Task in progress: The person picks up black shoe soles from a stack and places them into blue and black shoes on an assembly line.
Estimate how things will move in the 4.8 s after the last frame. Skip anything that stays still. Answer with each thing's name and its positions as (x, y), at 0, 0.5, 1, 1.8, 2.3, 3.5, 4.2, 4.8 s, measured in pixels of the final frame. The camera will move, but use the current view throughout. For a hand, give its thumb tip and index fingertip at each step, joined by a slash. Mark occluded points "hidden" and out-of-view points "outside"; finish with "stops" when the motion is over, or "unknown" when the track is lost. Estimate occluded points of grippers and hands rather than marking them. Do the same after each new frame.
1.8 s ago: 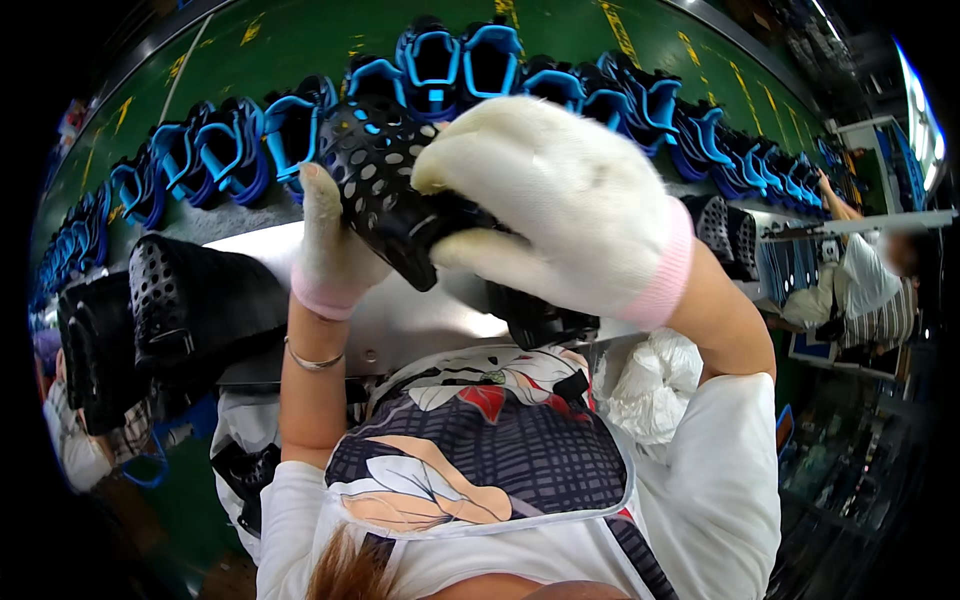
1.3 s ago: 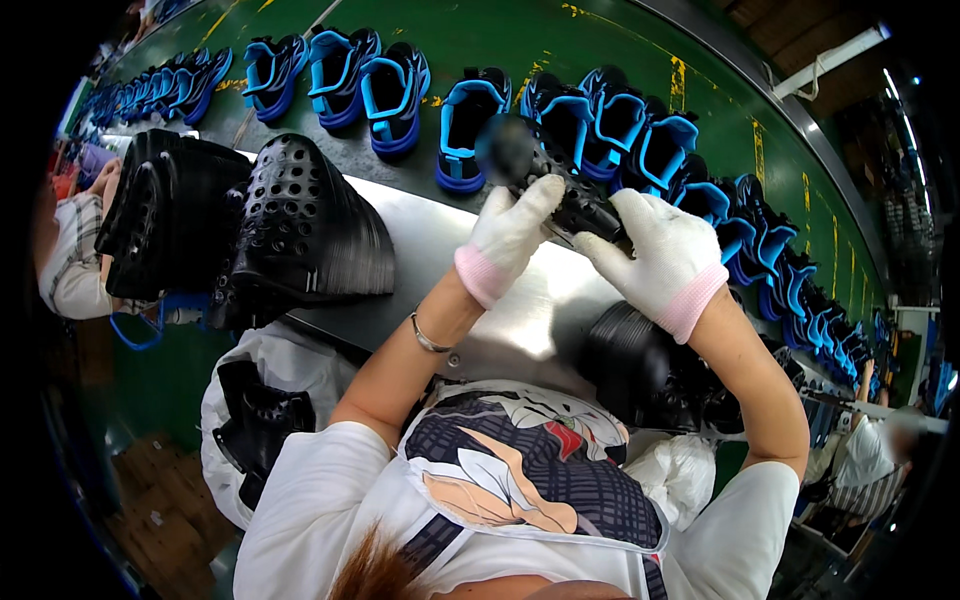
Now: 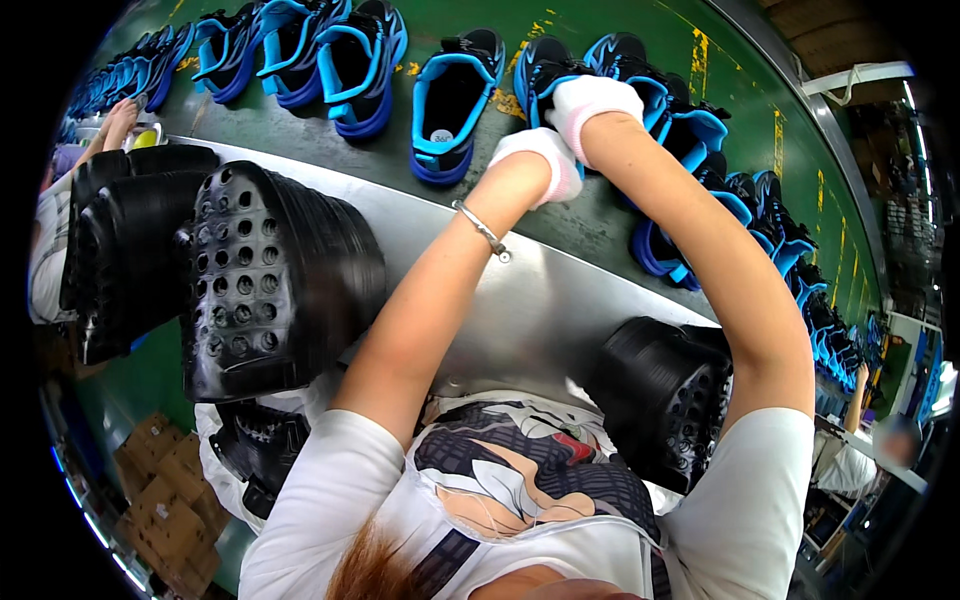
stack of black perforated inserts: (660, 397) (660, 397) (660, 397) (660, 397) (660, 397) (660, 397) (660, 397) (706, 363)
stack of black perforated inserts: hidden hidden (738, 382) (738, 382) (738, 382) (738, 382) (714, 360) (760, 371)
blue and black sneaker: (627, 75) (627, 75) (627, 75) (614, 118) (609, 186) (573, 110) (569, 151) (569, 151)
blue and black sneaker: (687, 138) (687, 138) (687, 138) (679, 141) (681, 174) (628, 153) (638, 168) (638, 168)
blue and black sneaker: hidden (680, 231) (686, 212) (697, 188) (702, 193) (692, 194) stops
left hand: (565, 180)/(558, 176) (565, 165)/(542, 165) (508, 152)/(490, 111) (672, 185)/(638, 147) (638, 174)/(666, 124) (620, 217)/(613, 163) (634, 299)/(642, 259) (683, 382)/(687, 357)
right hand: (549, 117)/(568, 115) (551, 111)/(554, 106) (672, 270)/(681, 249) (704, 253)/(705, 230) (691, 254)/(703, 229) (767, 362)/(766, 347) (726, 372)/(719, 351) (740, 384)/(734, 362)

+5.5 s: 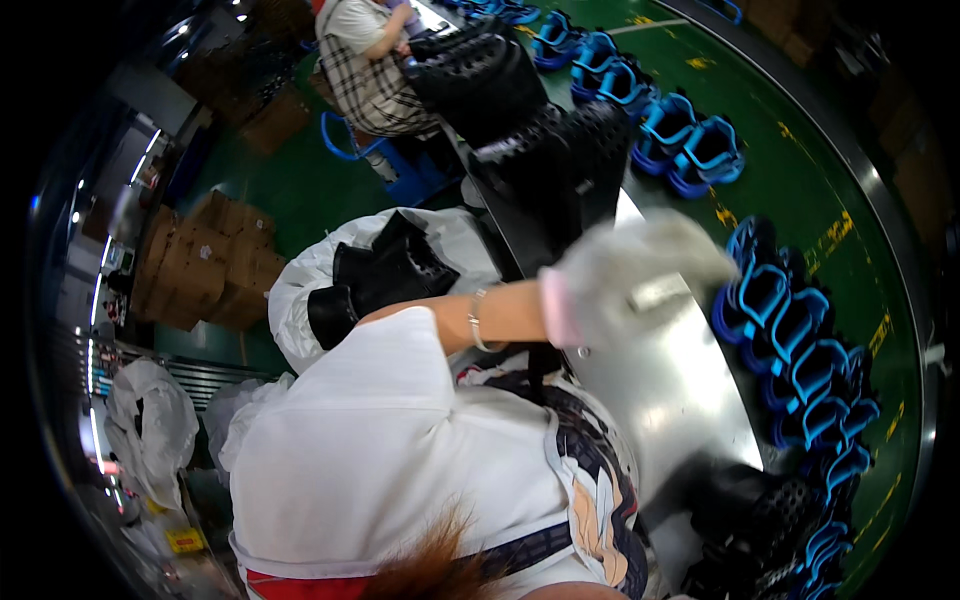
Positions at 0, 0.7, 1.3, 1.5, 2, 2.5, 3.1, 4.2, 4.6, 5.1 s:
black perforated shoe insert: hidden hidden hidden hidden hidden hidden (688, 408) (688, 433) (738, 324) (727, 256)
tall stack of black perforated inserts: (578, 168) (578, 168) (641, 215) (680, 257) (755, 451) (762, 438) (755, 444) stops
tall stack of black perforated inserts: (518, 172) (535, 165) (569, 187) (600, 229) (688, 408) (682, 415) (679, 404) (672, 419) stops
left hand: (676, 291)/(718, 270) (481, 150)/(511, 163) (554, 160)/(581, 172) (581, 198)/(604, 218) (673, 355)/(681, 337) (741, 380)/(769, 325) (750, 363)/(738, 373) (755, 356)/(755, 348) (737, 246)/(769, 298) (727, 198)/(724, 218)
right hand: (757, 597)/(780, 586) (581, 215)/(617, 146) (611, 264)/(674, 212) (643, 316)/(711, 258) (708, 495)/(789, 471) (723, 499)/(785, 480) (706, 494)/(750, 469) (652, 499)/(709, 459) (730, 403)/(780, 335) (722, 267)/(746, 286)

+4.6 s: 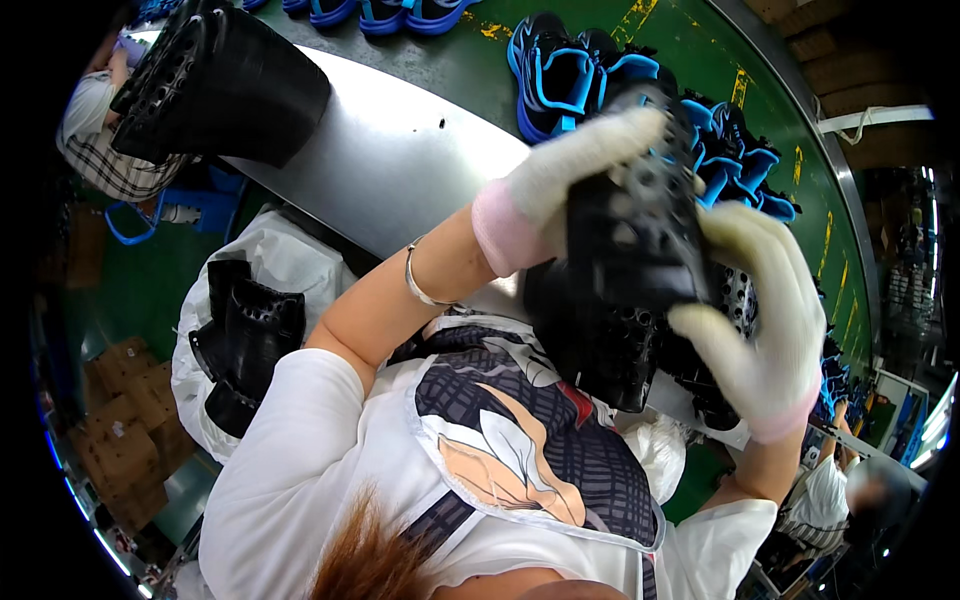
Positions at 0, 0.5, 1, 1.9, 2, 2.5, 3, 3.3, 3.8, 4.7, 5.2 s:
black perforated shoe insert: (642, 202) (581, 114) (577, 75) hidden hidden hidden hidden hidden hidden hidden hidden
black perforated shoe insert: hidden hidden hidden hidden hidden hidden (729, 283) (729, 283) (731, 281) (552, 89) (543, 68)
blue and black sneaker: (552, 78) (552, 78) (544, 84) (523, 50) (524, 53) (506, 47) (456, 29) stops
left hand: (616, 120)/(671, 162) (561, 52)/(560, 73) (571, 21)/(561, 32) (559, 127)/(547, 122) (561, 124)/(553, 119) (532, 95)/(506, 94) (522, 91)/(521, 66) (556, 130)/(559, 99) (569, 154)/(573, 126) (566, 85)/(583, 85) (551, 58)/(570, 78)
right hand: (682, 314)/(714, 218) (591, 140)/(625, 145) (587, 72)/(627, 84) (545, 64)/(553, 62) (562, 70)/(556, 66) (579, 44)/(578, 45) (731, 386)/(757, 345) (700, 368)/(737, 317) (709, 372)/(744, 308) (586, 157)/(635, 152) (566, 103)/(604, 118)

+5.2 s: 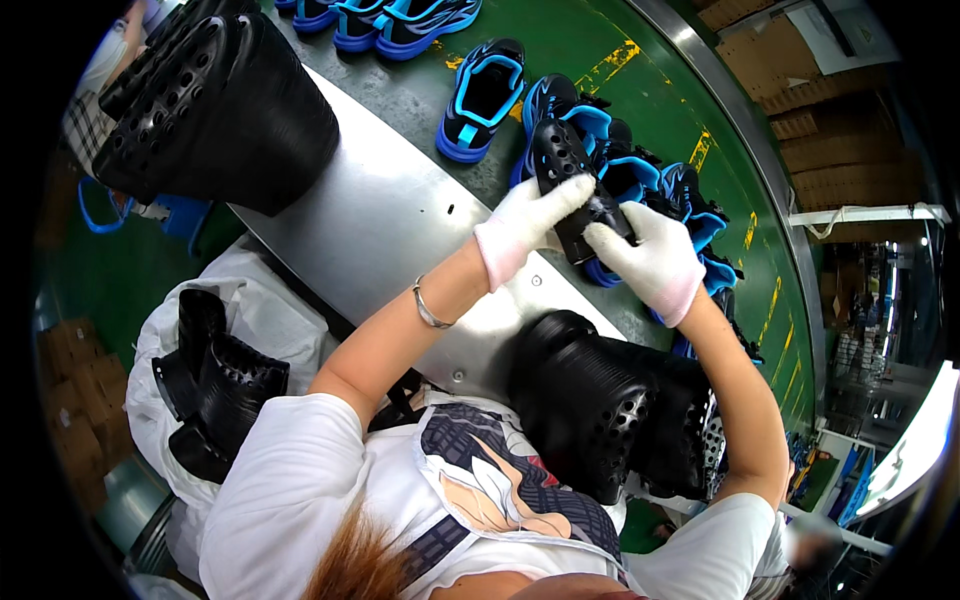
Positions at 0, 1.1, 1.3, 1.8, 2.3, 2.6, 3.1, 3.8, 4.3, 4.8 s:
tall stack of black perforated inserts: (682, 427) (682, 427) (682, 427) (682, 427) (682, 427) (682, 427) (641, 393) (647, 426) (671, 436) (671, 436)
blue and black sneaker: (558, 112) (550, 124) (532, 119) (466, 87) stops
left hand: (584, 181)/(590, 194) (543, 194)/(534, 191) (536, 183)/(521, 180) (518, 147)/(528, 113) (585, 285)/(587, 257) (583, 292)/(588, 276) (566, 290)/(571, 285) (561, 279)/(565, 270) (557, 269)/(560, 260) (559, 273)/(564, 260)
right hand: (589, 234)/(615, 245) (549, 130)/(555, 129) (535, 128)/(549, 127) (677, 445)/(688, 427) (612, 460)/(637, 433) (580, 484)/(613, 442) (695, 333)/(663, 328) (701, 390)/(697, 365) (649, 457)/(665, 425) (584, 485)/(607, 448)

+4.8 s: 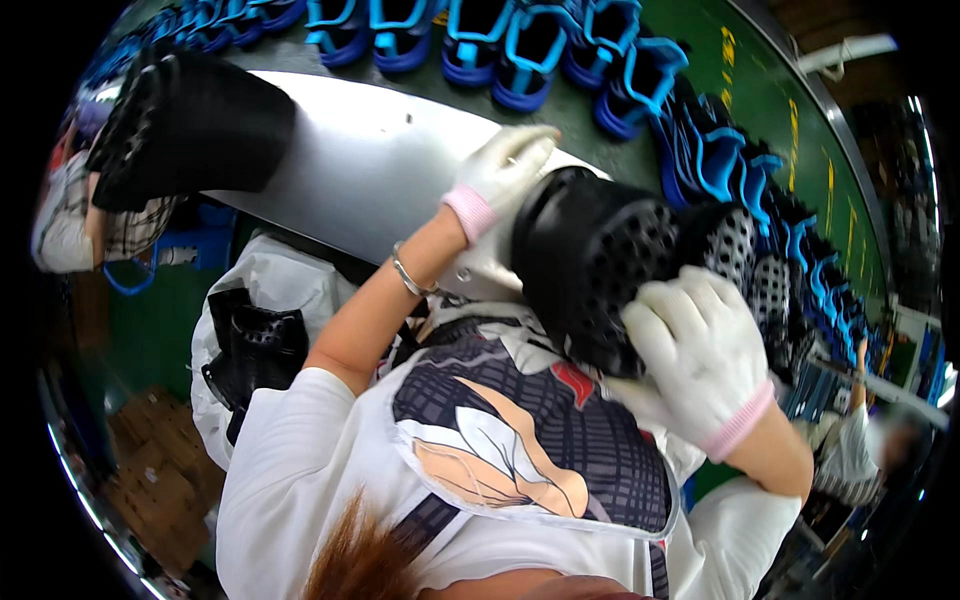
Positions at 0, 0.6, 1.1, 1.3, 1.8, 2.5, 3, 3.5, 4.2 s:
black perforated shoe insert: (627, 277) (475, 92) (506, 38) (507, 28) hidden hidden hidden hidden hidden
black perforated shoe insert: hidden hidden hidden hidden hidden hidden (723, 280) (722, 271) (759, 269)
blue and black sneaker: (474, 37) (474, 37) (474, 37) outside (478, 6) (462, 9) (401, 2) stops
left hand: (543, 144)/(551, 135) (432, 35)/(479, 29) (456, 19)/(459, 29) (486, 63)/(480, 43) (495, 68)/(492, 67) (475, 49)/(460, 50) (487, 64)/(468, 46) (492, 64)/(481, 50) (474, 50)/(455, 12)
right hand: (626, 382)/(636, 321) (503, 150)/(525, 64) (500, 44)/(555, 49) (515, 17)/(563, 33) (473, 20)/(500, 18) (529, 13)/(532, 2) (712, 384)/(753, 304) (681, 358)/(728, 315) (733, 363)/(787, 285)

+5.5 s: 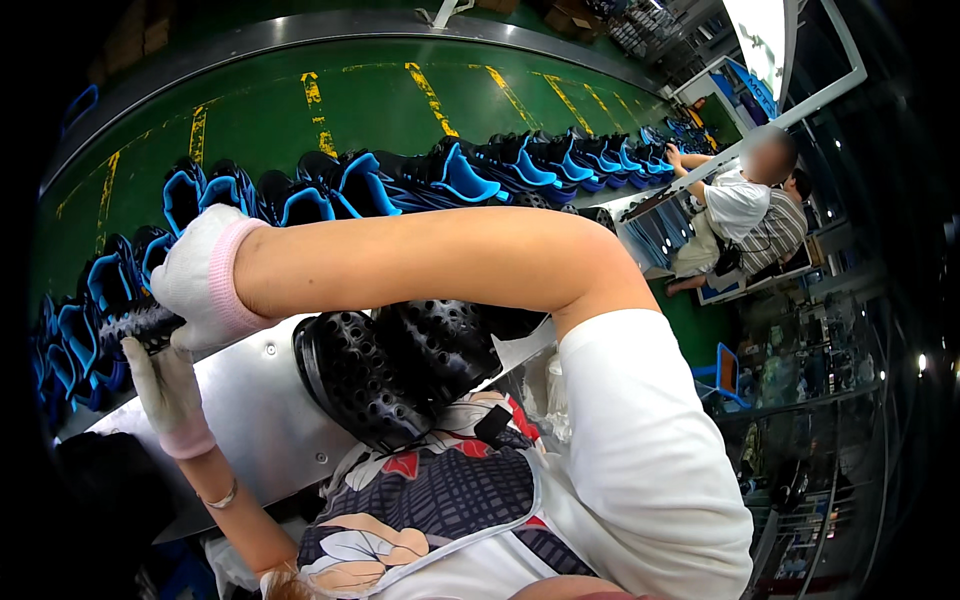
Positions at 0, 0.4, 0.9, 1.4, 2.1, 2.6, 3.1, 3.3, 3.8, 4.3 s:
black perforated shoe insert: (142, 325) (151, 330) (187, 274) (153, 274) hidden hidden hidden hidden hidden hidden
blue and black sneaker: (154, 255) (154, 255) (146, 277) (145, 285) (142, 283) (145, 283) (122, 292) stops
blue and black sneaker: (185, 195) (185, 195) (185, 195) (185, 195) (185, 195) (185, 195) (147, 222) (145, 219) (229, 218) (236, 214)
blue and black sneaker: (228, 192) (228, 192) (228, 192) (228, 192) (228, 192) (228, 192) (196, 238) (195, 223) (287, 220) (296, 222)
blue and black sneaker: (297, 202) (297, 202) (297, 202) (297, 202) (297, 202) (297, 202) (259, 248) (252, 243) (354, 214) (407, 208)
left hand: (125, 348)/(141, 301) (142, 336)/(153, 301) (195, 305)/(186, 290) (197, 298)/(193, 295) (196, 310)/(195, 300) (180, 308)/(177, 311) (214, 287)/(194, 241) (207, 270)/(190, 252) (304, 270)/(289, 265) (280, 269)/(274, 224)
right hand: (191, 337)/(205, 299) (195, 341)/(217, 306) (186, 274)/(222, 240) (127, 275)/(157, 246) (167, 286)/(174, 269) (150, 266)/(152, 256) (293, 286)/(287, 258) (289, 301)/(284, 272) (385, 235)/(396, 221) (386, 402)/(382, 352)

